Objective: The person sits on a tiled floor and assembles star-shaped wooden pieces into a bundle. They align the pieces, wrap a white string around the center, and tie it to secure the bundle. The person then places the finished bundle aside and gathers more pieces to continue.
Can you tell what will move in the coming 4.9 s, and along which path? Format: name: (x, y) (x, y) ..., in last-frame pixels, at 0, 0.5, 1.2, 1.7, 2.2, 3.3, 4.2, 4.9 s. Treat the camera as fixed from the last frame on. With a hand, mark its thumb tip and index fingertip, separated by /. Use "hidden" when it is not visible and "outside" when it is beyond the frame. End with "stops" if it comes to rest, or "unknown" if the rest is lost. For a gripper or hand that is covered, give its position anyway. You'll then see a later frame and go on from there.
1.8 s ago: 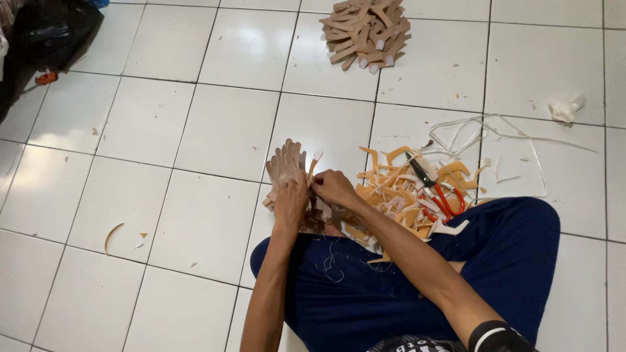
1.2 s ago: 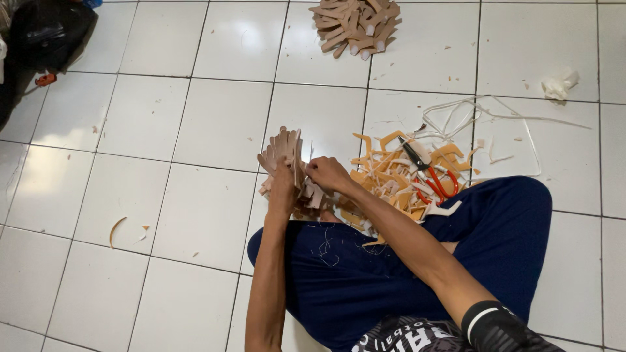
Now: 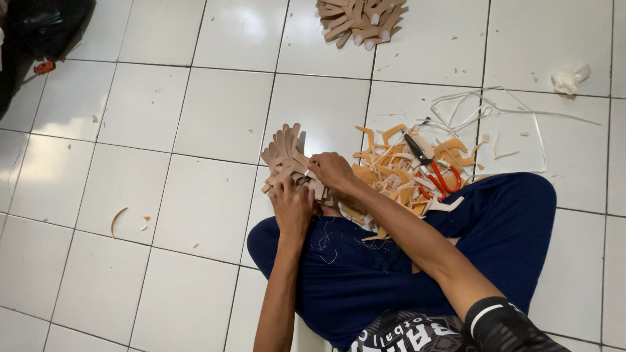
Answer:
bundle of tan star-shaped pieces with white string: (291, 166) (285, 172) (284, 167) (302, 160) (306, 164) (310, 160) (317, 165) (320, 163)
long white string: (458, 110) (458, 110) (346, 151) (360, 149) (364, 149) (319, 154) (338, 150) (341, 151)
left hand: (310, 190)/(303, 192) (300, 179)/(296, 161) (281, 152)/(278, 160) (305, 145)/(308, 149) (313, 161)/(313, 155) (289, 149)/(286, 157) (304, 148)/(312, 157) (315, 150)/(319, 150)
right hand: (309, 165)/(313, 169) (299, 169)/(300, 171) (288, 167)/(293, 174) (311, 154)/(310, 155) (317, 151)/(319, 159) (330, 152)/(330, 153) (340, 151)/(343, 152) (338, 156)/(340, 153)

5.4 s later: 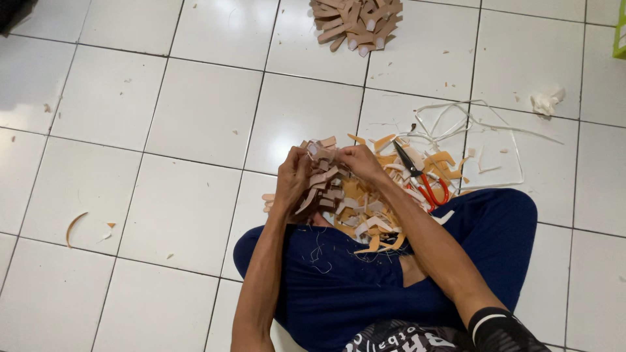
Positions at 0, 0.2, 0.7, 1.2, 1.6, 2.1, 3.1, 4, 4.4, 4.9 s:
bundle of tan star-shaped pieces with white string: (315, 178) (313, 178) (312, 180) (313, 180) (315, 181) (317, 181) (287, 164) (283, 163) (285, 159) (301, 149)
red-handled scissors: (420, 176) (420, 176) (420, 176) (420, 176) (420, 176) (420, 176) (420, 176) (462, 164) (483, 158) (469, 165)
heap of orange and white scraps: (391, 190) (391, 190) (391, 190) (391, 190) (391, 190) (391, 190) (385, 196) (438, 154) (430, 157) (428, 157)
long white string: (331, 154) (327, 159) (315, 169) (322, 167) (323, 165) (326, 166) (337, 161) (346, 161) stops
left hand: (307, 156)/(311, 157) (308, 157)/(313, 159) (314, 160)/(320, 160) (324, 167)/(325, 160) (322, 167)/(324, 164) (313, 160)/(321, 160) (277, 134)/(277, 139) (338, 212)/(336, 210) (272, 143)/(250, 146) (321, 170)/(319, 132)
right hand: (335, 156)/(332, 163) (330, 159)/(326, 167) (321, 170)/(318, 170) (328, 160)/(326, 167) (329, 163)/(328, 164) (327, 162)/(323, 170) (356, 172)/(363, 152) (446, 159)/(474, 139) (446, 190)/(475, 166) (366, 193)/(384, 160)

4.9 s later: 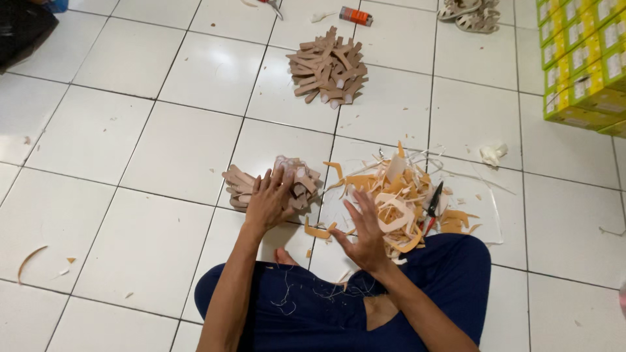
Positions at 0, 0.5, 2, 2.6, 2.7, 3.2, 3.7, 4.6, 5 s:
bundle of tan star-shaped pieces with white string: (274, 188) (268, 188) (217, 203) (202, 222) (201, 224) (208, 225) stops
heap of orange and white scraps: (396, 200) (396, 200) (388, 198) (437, 205) (434, 203) (436, 201) (429, 190) stops
long white string: (306, 199) (306, 199) (306, 199) (306, 199) (306, 199) (306, 199) (340, 227) (332, 218) (301, 217)
left hand: (293, 209)/(291, 173) (279, 204)/(277, 176) (234, 220)/(212, 189) (218, 227)/(199, 203) (239, 226)/(225, 202) (303, 212)/(299, 210) (297, 235)/(295, 224) (298, 231)/(298, 226) (187, 248)/(197, 241)
right hand: (330, 231)/(345, 200) (284, 174)/(285, 159) (320, 218)/(321, 194) (387, 207)/(399, 194) (374, 228)/(388, 210) (391, 213)/(400, 196) (369, 210)/(374, 204) (339, 205)/(343, 183) (385, 182)/(390, 193)

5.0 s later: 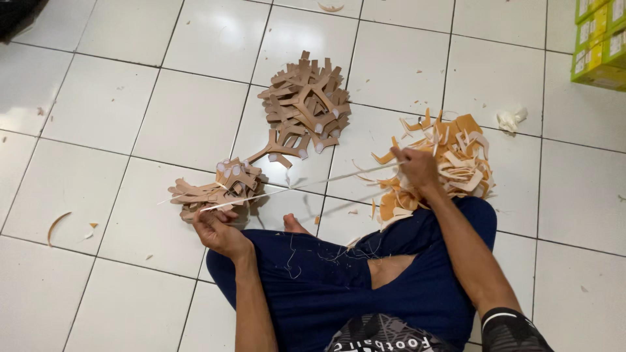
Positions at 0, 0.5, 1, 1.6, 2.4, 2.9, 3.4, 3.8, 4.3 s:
bundle of tan star-shaped pieces with white string: (219, 192) (219, 192) (219, 192) (219, 192) (219, 192) (219, 192) (219, 192) (219, 192) (163, 223)
red-handled scissors: hidden hidden hidden hidden (369, 256) (384, 187) (390, 187) stops
long white string: (308, 184) (367, 162) (358, 210) (350, 199) (358, 187) (349, 217) stops
left hand: (200, 214)/(208, 207) (171, 224)/(185, 222) (316, 223)/(309, 219) (316, 217)/(314, 214) (346, 193)/(346, 197) (324, 208)/(308, 187) (283, 154)/(263, 150) (253, 169)/(240, 159) (210, 197)/(196, 183)
right hand: (394, 150)/(400, 161) (591, 57)/(565, 83) (420, 205)/(433, 201) (418, 170)/(435, 154) (390, 246)/(352, 260) (372, 191)/(390, 183) (379, 195)/(395, 177) (283, 149)/(282, 128) (269, 175)/(268, 160)

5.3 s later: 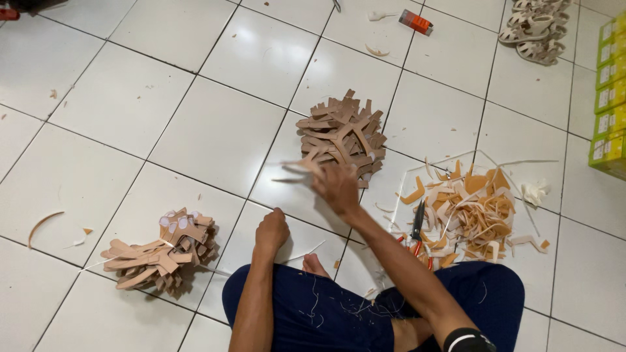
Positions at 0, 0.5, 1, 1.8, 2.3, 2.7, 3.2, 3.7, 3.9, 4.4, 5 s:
pile of loose tan star-shaped pieces: (342, 139) (324, 171) (326, 177) (325, 181) (325, 179) (327, 181) (331, 182) (330, 181) (329, 182) (329, 180) (322, 175)
long white string: (298, 256) (312, 249) (312, 249) hidden hidden hidden hidden hidden hidden hidden hidden
left hand: (284, 222)/(279, 219) (297, 204)/(291, 203) (322, 203)/(298, 199) (320, 201)/(318, 198) (330, 211)/(324, 194) (332, 215)/(330, 202) (324, 209)/(322, 198) (318, 207)/(319, 197) (333, 208)/(338, 214) (340, 220)/(343, 222) (303, 208)/(298, 199)
right hand: (310, 176)/(321, 167) (315, 195)/(331, 184) (341, 187)/(352, 182) (321, 220)/(341, 206) (326, 216)/(350, 203) (335, 226)/(349, 208) (346, 226)/(362, 207) (365, 215)/(386, 202) (333, 227)/(350, 208) (328, 243)/(343, 237) (308, 211)/(321, 202)

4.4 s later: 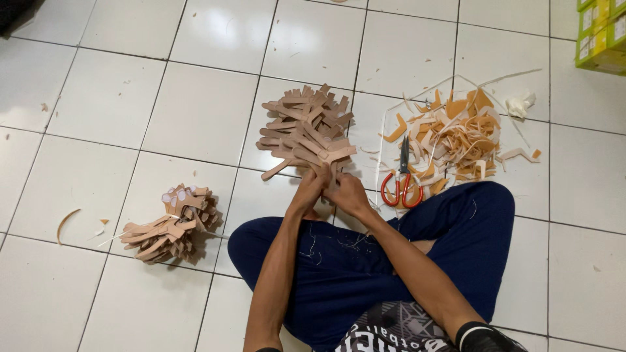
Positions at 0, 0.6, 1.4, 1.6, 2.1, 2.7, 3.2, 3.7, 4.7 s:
pile of loose tan star-shaped pieces: (308, 132) (303, 129) (303, 129) (304, 130) (309, 129) (310, 130) (308, 120) (298, 131) (222, 170)
left hand: (328, 168)/(333, 172) (293, 166)/(287, 159) (288, 156)/(291, 153) (292, 155)/(292, 149) (308, 159)/(307, 151) (307, 154)/(325, 161) (296, 148)/(304, 149) (306, 151)/(306, 150) (231, 171)/(238, 161)
right hand: (321, 193)/(335, 186) (295, 165)/(307, 156) (290, 165)/(298, 162) (298, 155)/(307, 163) (313, 157)/(322, 162) (316, 178)/(321, 171) (303, 141)/(324, 122) (299, 181)/(303, 152) (313, 130)/(319, 131)

